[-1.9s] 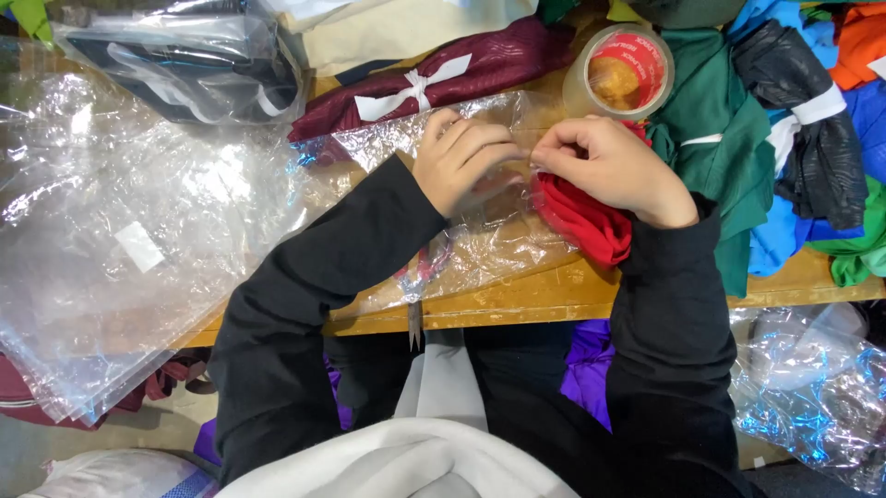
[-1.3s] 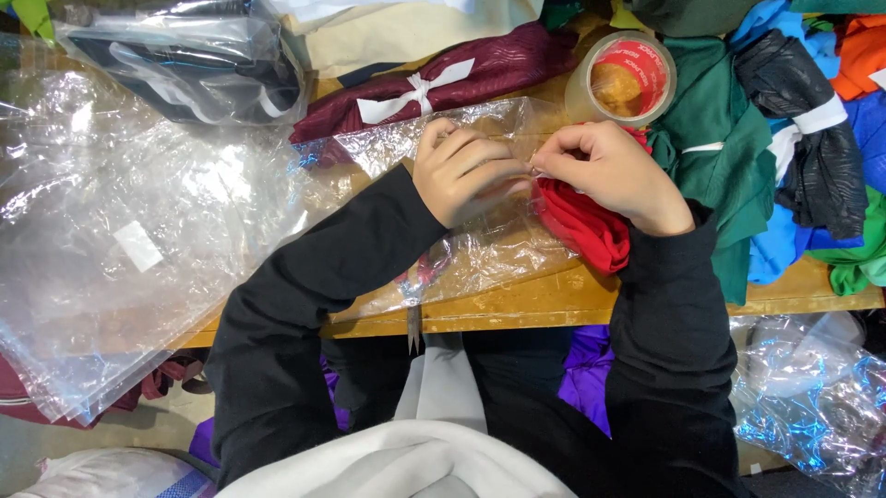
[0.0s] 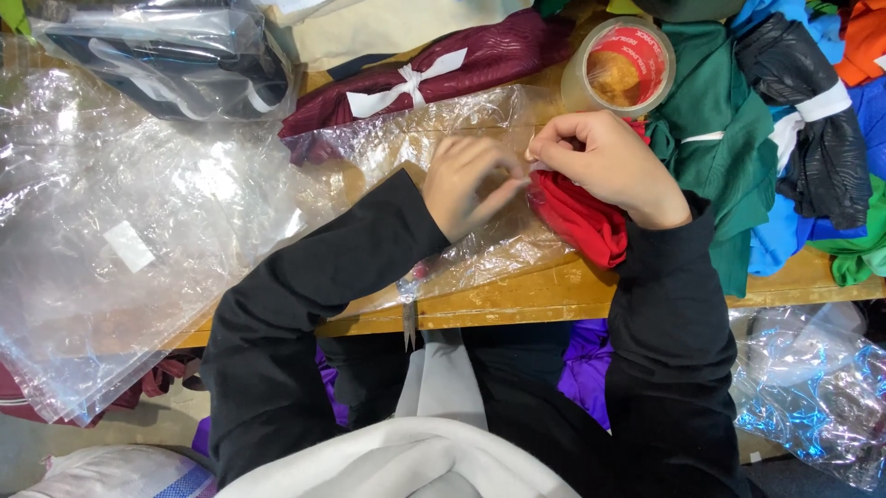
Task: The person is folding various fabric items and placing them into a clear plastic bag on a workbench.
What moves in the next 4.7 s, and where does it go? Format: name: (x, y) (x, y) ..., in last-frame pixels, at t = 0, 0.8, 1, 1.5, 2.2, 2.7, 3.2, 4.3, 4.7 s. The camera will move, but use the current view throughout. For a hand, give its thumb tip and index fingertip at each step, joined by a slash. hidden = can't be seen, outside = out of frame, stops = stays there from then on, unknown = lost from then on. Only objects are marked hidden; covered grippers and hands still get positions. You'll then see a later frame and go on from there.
red fabric bundle with white tie: (581, 210) (581, 210) (581, 210) (581, 210) (581, 210) (576, 189) (574, 191) (573, 196) (578, 173)
left hand: (523, 179)/(522, 175) (523, 170)/(524, 164) (525, 169)/(524, 156) (527, 170)/(520, 146) (517, 163)/(550, 145) (510, 194)/(523, 189) (528, 202)/(533, 186) (523, 192)/(528, 192) (526, 206)/(527, 188)
right hand: (533, 149)/(534, 168) (539, 148)/(534, 168) (535, 148)/(530, 168) (535, 170)/(536, 176) (580, 229)/(607, 127) (585, 208)/(579, 147) (570, 223)/(565, 132) (574, 250)/(565, 146) (571, 215)/(583, 117)

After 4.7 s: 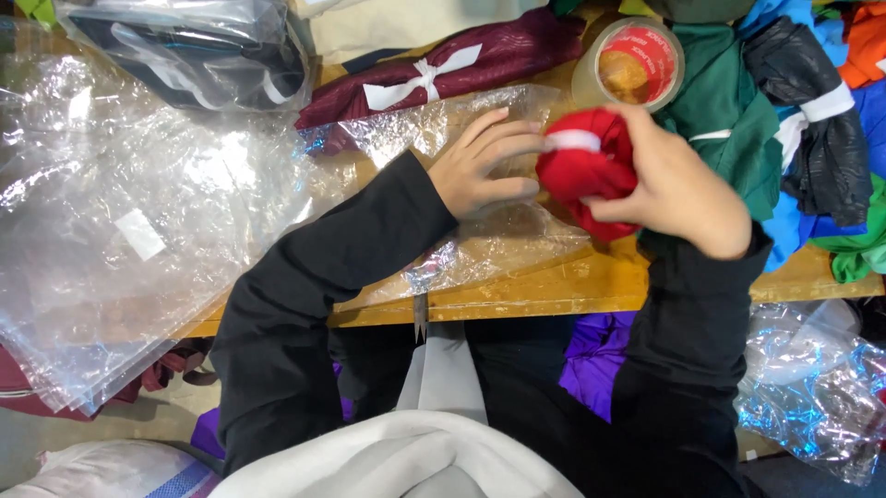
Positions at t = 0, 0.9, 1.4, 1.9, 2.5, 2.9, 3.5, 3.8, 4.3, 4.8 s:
red fabric bundle with white tie: (588, 169) (519, 225) (482, 218) (455, 224) (435, 189) (418, 199) (436, 192) (408, 199) (414, 200) (407, 191)
clear plastic bag: (454, 196) (453, 208) (446, 203) (480, 185) (463, 182) (464, 192) (493, 191) (491, 189) (488, 181) (474, 177)
left hand: (536, 202)/(536, 184) (585, 192)/(587, 190) (506, 137)/(501, 123) (585, 123)/(562, 111) (531, 228)/(558, 206) (543, 259)/(570, 243) (549, 248)/(567, 241) (552, 258)/(566, 256) (546, 256)/(567, 246) (546, 264)/(556, 257)
right hand: (579, 210)/(592, 115) (515, 226)/(506, 195) (505, 224)/(472, 176) (463, 226)/(459, 177) (488, 223)/(468, 160) (481, 202)/(464, 133) (486, 226)/(458, 155) (446, 215)/(420, 162) (443, 176)/(419, 146) (443, 212)/(439, 165)

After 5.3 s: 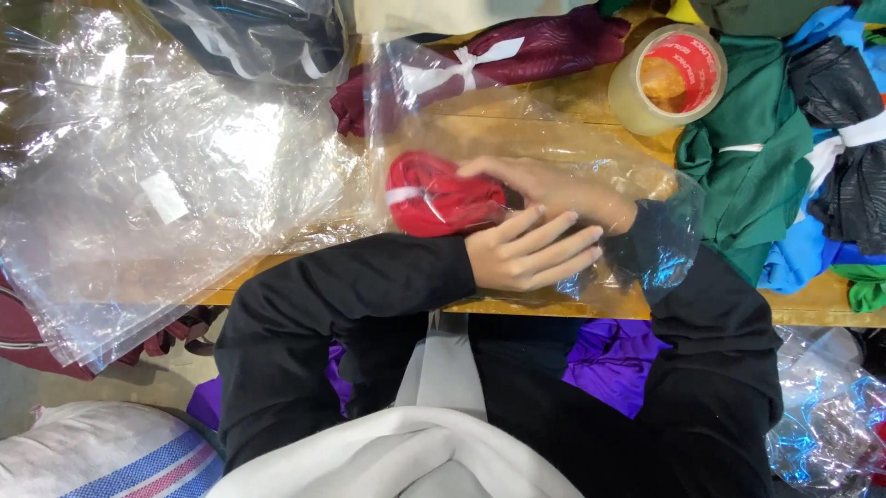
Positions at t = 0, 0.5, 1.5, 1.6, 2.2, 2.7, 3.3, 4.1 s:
red fabric bundle with white tie: (443, 195) (427, 202) stops
maroon fabric bundle with white tie: (476, 64) (476, 64) (471, 71) (472, 65) (517, 44) (502, 98) (498, 132) (480, 130)
clear plastic bag: (523, 172) (518, 171) (484, 175) (479, 176) (516, 232) stops
left hand: (572, 260)/(594, 248) (565, 241)/(603, 229) (527, 213)/(552, 201) (528, 212)/(556, 194) (568, 239)/(593, 207) (445, 5)/(458, 39) (522, 70)/(527, 85) (546, 112)/(552, 117)
right hand: (503, 236)/(471, 182) (537, 212)/(496, 163) (477, 87)/(455, 39) (480, 84)/(468, 37) (597, 97)/(595, 17) (575, 179)/(565, 84) (560, 221)/(540, 144) (506, 233)/(500, 195)

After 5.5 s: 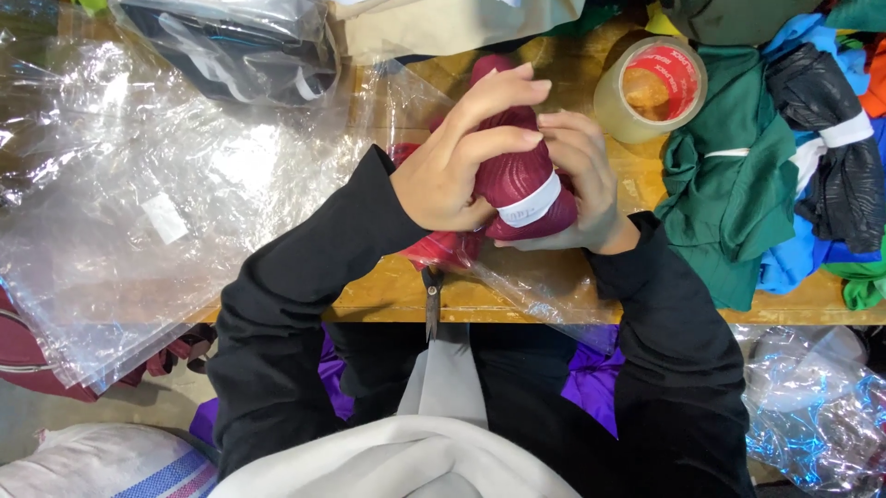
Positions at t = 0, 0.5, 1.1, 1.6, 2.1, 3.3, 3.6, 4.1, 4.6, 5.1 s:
red fabric bundle with white tie: (438, 246) (438, 246) (438, 246) (438, 246) (438, 246) (438, 246) (421, 205) (423, 206) (406, 202) (405, 213)
maroon fabric bundle with white tie: (519, 173) (497, 191) (540, 175) (531, 179) (533, 182) (695, 168) (697, 200) (633, 208) (561, 194) (538, 175)
clear plastic bag: (491, 252) (491, 252) (491, 252) (491, 252) (491, 252) (491, 252) (482, 176) (484, 178) (475, 172) (472, 181)
left hand: (519, 167)/(535, 139) (481, 210)/(525, 211) (555, 288)/(561, 139) (546, 192)/(558, 134) (543, 253)/(550, 123) (483, 255)/(477, 149) (427, 231)/(406, 148) (422, 226)/(420, 136) (480, 215)/(480, 156) (438, 121)/(419, 105)
right hand: (494, 244)/(537, 147) (512, 217)/(524, 157) (521, 173)/(564, 107) (518, 186)/(560, 117) (528, 228)/(539, 118) (678, 201)/(696, 94) (674, 227)/(673, 157) (616, 231)/(609, 165) (546, 220)/(528, 130) (492, 229)/(469, 171)

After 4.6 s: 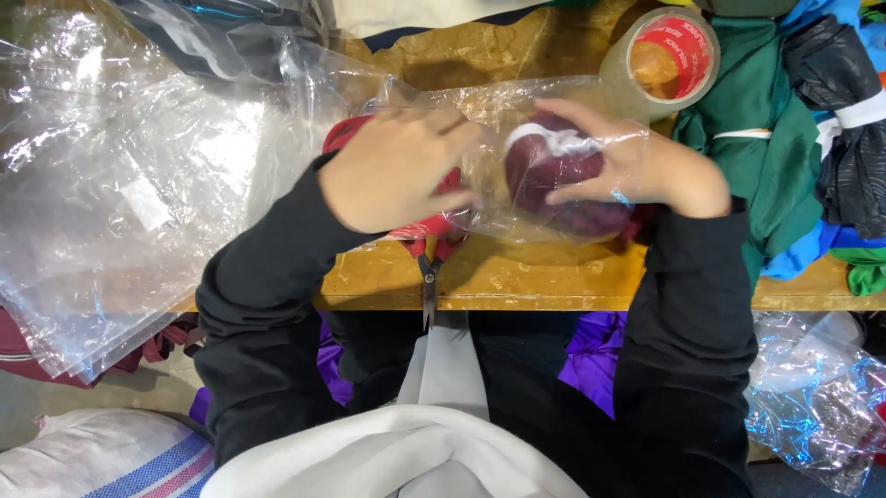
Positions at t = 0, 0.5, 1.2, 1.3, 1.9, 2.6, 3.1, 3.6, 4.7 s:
maroon fabric bundle with white tie: (568, 177) (543, 160) (524, 159) stops
clear plastic bag: (491, 163) (478, 165) (465, 169) (467, 169) (463, 167) (453, 168) (451, 170) (435, 169) (433, 177)
left hand: (481, 200)/(483, 136) (437, 98)/(416, 81) (425, 89)/(417, 95) (428, 92)/(419, 99) (409, 79)/(413, 90) (406, 70)/(412, 84) (409, 71)/(412, 85) (414, 61)/(419, 77) (301, 118)/(290, 112)
right hand: (550, 204)/(533, 108) (494, 214)/(470, 152) (428, 247)/(399, 134) (426, 247)/(397, 140) (424, 235)/(400, 140) (434, 233)/(379, 162) (411, 232)/(421, 188) (431, 198)/(389, 134) (459, 192)/(404, 153)

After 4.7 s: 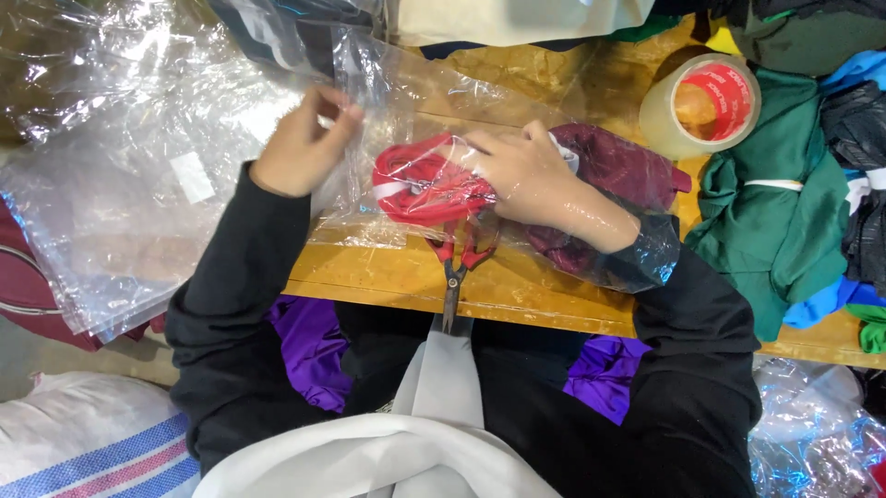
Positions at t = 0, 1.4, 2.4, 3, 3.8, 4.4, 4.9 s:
red fabric bundle with white tie: (429, 181) (440, 187) (455, 184) (453, 183) (441, 198) (431, 188) (435, 202)
maroon fabric bundle with white tie: (606, 177) (606, 177) (606, 177) (634, 171) (620, 194) stops
clear plastic bag: (501, 173) (523, 171) (532, 179) (535, 175) (533, 186) (532, 190) (541, 197)
left hand: (357, 108)/(344, 102) (451, 231)/(367, 112) (473, 229)/(470, 166) (472, 236)/(472, 170) (394, 175)/(328, 86) (425, 209)/(412, 119) (425, 204)/(425, 116)
right hand: (492, 198)/(446, 155) (482, 202)/(440, 152) (531, 253)/(532, 137) (509, 221)/(487, 163) (464, 208)/(465, 194) (471, 210)/(456, 203) (471, 226)/(440, 195)

